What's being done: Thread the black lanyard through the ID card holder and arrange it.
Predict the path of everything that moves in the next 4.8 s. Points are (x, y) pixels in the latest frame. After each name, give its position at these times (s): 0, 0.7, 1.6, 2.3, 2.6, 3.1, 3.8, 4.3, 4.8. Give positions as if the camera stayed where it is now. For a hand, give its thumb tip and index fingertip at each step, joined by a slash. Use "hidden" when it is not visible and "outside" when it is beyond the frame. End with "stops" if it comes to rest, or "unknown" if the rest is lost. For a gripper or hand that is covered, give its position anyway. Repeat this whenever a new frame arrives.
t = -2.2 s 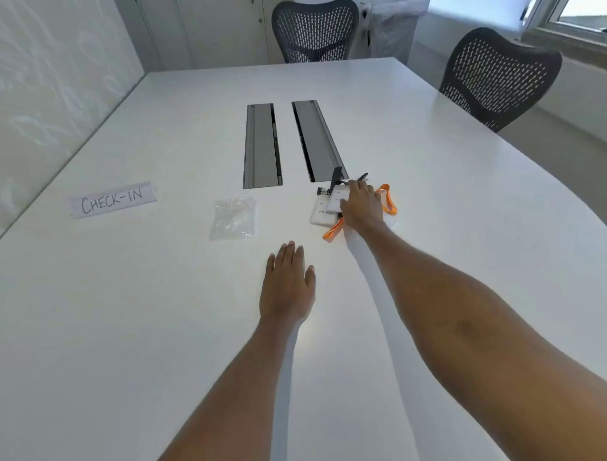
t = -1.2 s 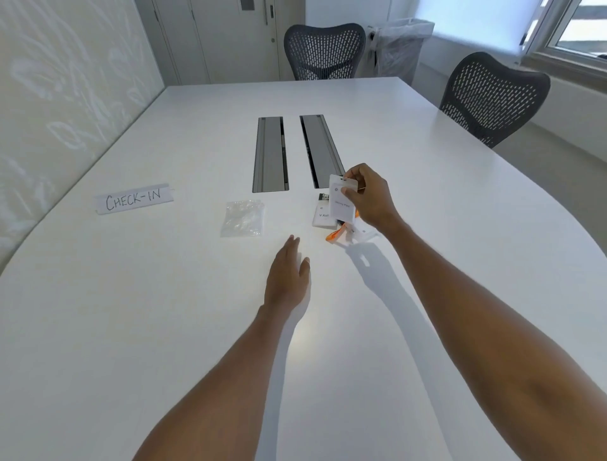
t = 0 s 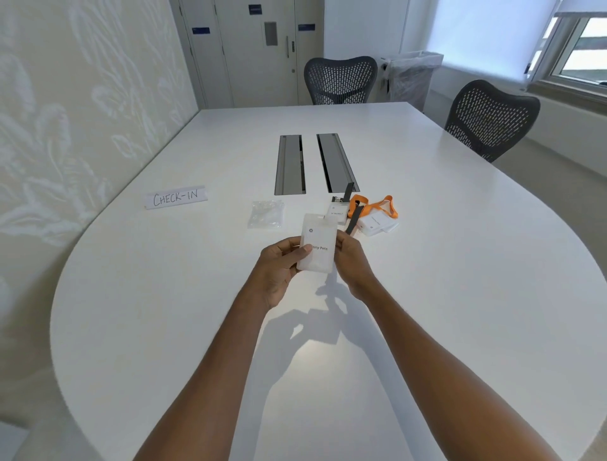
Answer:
ID card holder with black lanyard: (318, 243) (311, 234) (315, 240) (315, 250) (319, 247) (307, 241) (310, 252) (316, 262) (318, 270)
left hand: (309, 248)/(311, 242) (305, 237)/(300, 234) (300, 247)/(299, 242) (303, 249)/(309, 244) (305, 247)/(312, 243) (298, 245)/(297, 241) (299, 258)/(300, 254) (306, 266)/(307, 261) (308, 272)/(309, 270)
right hand: (326, 243)/(316, 234) (315, 261)/(302, 271) (336, 205)/(331, 208) (335, 225)/(329, 229) (320, 254)/(305, 251) (310, 267)/(302, 268) (315, 273)/(298, 280) (323, 257)/(316, 273) (320, 253)/(327, 244)

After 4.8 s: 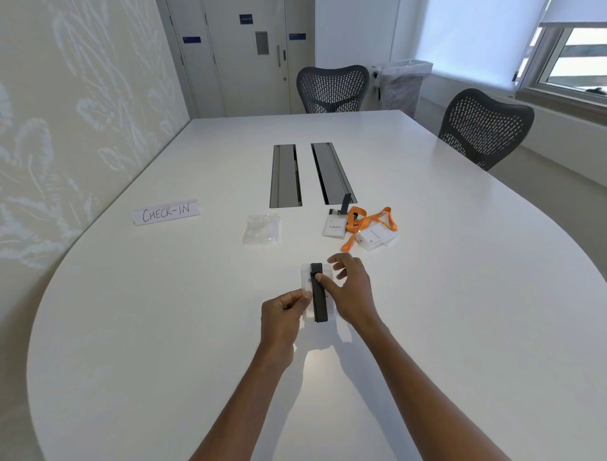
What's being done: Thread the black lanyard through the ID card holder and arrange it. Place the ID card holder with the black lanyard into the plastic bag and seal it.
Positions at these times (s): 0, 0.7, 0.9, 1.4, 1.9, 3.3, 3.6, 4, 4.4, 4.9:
ID card holder with black lanyard: (319, 292) (336, 316) (338, 317) (338, 322) stops
left hand: (308, 295)/(309, 292) (330, 318)/(327, 307) (332, 318)/(327, 305) (312, 301)/(310, 293) (259, 279)/(252, 269) (261, 279)/(253, 271) (261, 280)/(254, 271) (261, 280)/(253, 270) stops
right hand: (320, 274)/(328, 264) (331, 297)/(336, 290) (337, 294)/(345, 288) (351, 280)/(352, 278) (282, 245)/(282, 251) (277, 232)/(279, 229) (273, 230)/(279, 229) (276, 229)/(275, 228) (278, 229)/(276, 229) (281, 222)/(277, 218)

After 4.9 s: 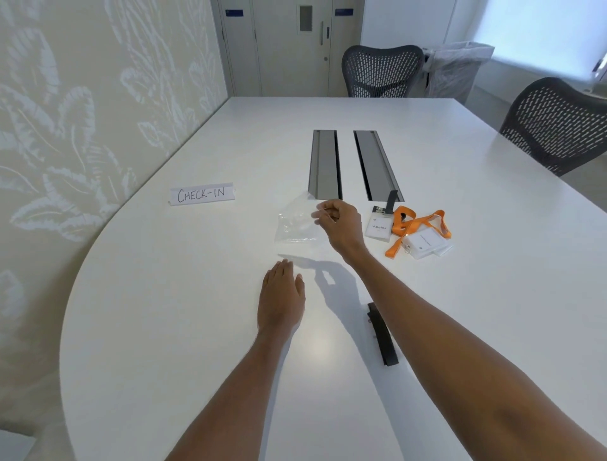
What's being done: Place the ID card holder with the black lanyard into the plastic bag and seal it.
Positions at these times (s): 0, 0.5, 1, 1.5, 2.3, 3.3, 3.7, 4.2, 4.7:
small clear plastic bag: (302, 215) (335, 258) (369, 284) (360, 297) (365, 303) (364, 313) (359, 312) (361, 320) (326, 313)
left hand: (296, 276)/(288, 263) (320, 262)/(319, 253) (334, 284)/(337, 277) (357, 294)/(354, 289) (359, 296)/(358, 294) (355, 303)/(358, 294) (342, 294)/(345, 292) (341, 301)/(347, 299) (306, 288)/(315, 288)
right hand: (325, 219)/(322, 214) (359, 253)/(353, 252) (398, 267)/(402, 256) (357, 301)/(362, 295) (363, 298)/(362, 301) (369, 286)/(366, 285) (364, 290)/(371, 290) (367, 301)/(373, 299) (388, 304)/(393, 290)

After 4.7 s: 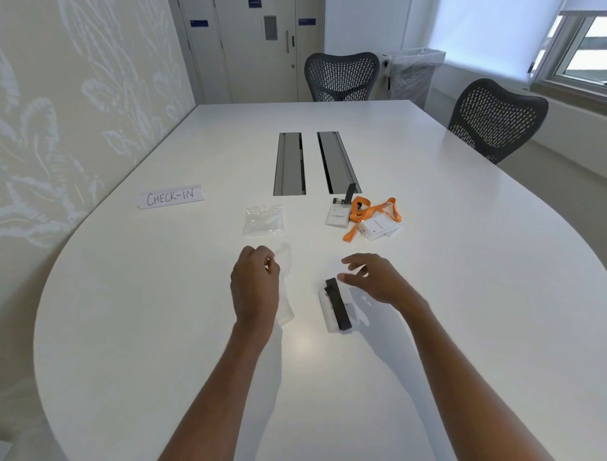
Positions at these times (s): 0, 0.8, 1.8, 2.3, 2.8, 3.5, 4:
ID card holder with black lanyard: (338, 305) (341, 307) (306, 279) (308, 276) (312, 278) (304, 288) (298, 294)
small clear plastic bag: (283, 285) (289, 287) (295, 278) (299, 270) (309, 285) (303, 290) (299, 294)
left hand: (265, 267)/(272, 265) (277, 279)/(283, 281) (284, 266)/(288, 267) (293, 274)/(303, 269) (300, 275)/(307, 270) (300, 268)/(301, 269) (289, 272)/(293, 274)
right hand: (339, 276)/(345, 265) (332, 283)/(339, 283) (313, 277)/(328, 291) (314, 276)/(321, 286) (311, 282)/(317, 283) (312, 286)/(308, 279) (317, 278)/(311, 275)

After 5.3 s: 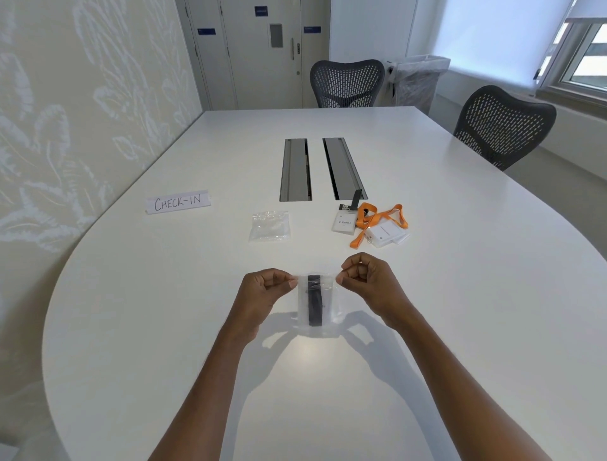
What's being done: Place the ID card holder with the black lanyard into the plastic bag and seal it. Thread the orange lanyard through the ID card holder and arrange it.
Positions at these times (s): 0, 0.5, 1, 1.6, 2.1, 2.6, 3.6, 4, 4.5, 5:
ID card holder with black lanyard: (315, 301) (296, 294) (280, 296) (278, 287) (221, 288) (212, 289) stops
small clear plastic bag: (316, 305) (298, 300) (280, 298) (277, 285) (223, 286) (213, 289) stops
ID card holder with orange lanyard: (385, 233) (385, 233) (385, 233) (385, 233) (385, 233) (385, 233) (385, 233) (378, 232) (368, 246) (347, 267)
left hand: (294, 283)/(294, 284) (276, 276)/(275, 276) (262, 276)/(261, 279) (286, 300)/(280, 277) (222, 292)/(220, 268) (262, 280)/(260, 256) (349, 272)/(342, 256) (349, 272)/(342, 256) (343, 261)/(352, 260) (338, 257)/(340, 265)
right hand: (337, 278)/(342, 271) (318, 305)/(322, 309) (309, 312)/(313, 309) (314, 302)/(308, 305) (306, 310)/(300, 313) (305, 299)/(301, 299) (386, 247)/(379, 218) (382, 247)/(374, 220) (351, 256)/(374, 238) (372, 273)/(374, 252)

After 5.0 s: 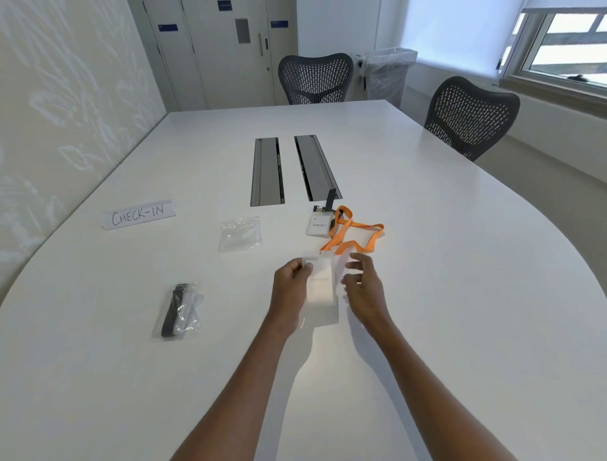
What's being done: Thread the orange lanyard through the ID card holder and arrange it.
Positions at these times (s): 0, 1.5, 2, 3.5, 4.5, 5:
ID card holder with orange lanyard: (319, 279) (290, 199) (296, 236) (281, 251) (279, 281) (284, 304)
left hand: (311, 266)/(314, 275) (278, 182)/(288, 174) (292, 221)/(296, 212) (278, 235)/(272, 234) (276, 271)/(271, 266) (280, 287)/(277, 277)
right hand: (348, 279)/(349, 257) (326, 237)/(321, 218) (313, 219)/(299, 210) (295, 281)/(279, 299) (299, 280)/(293, 280) (310, 251)/(307, 253)

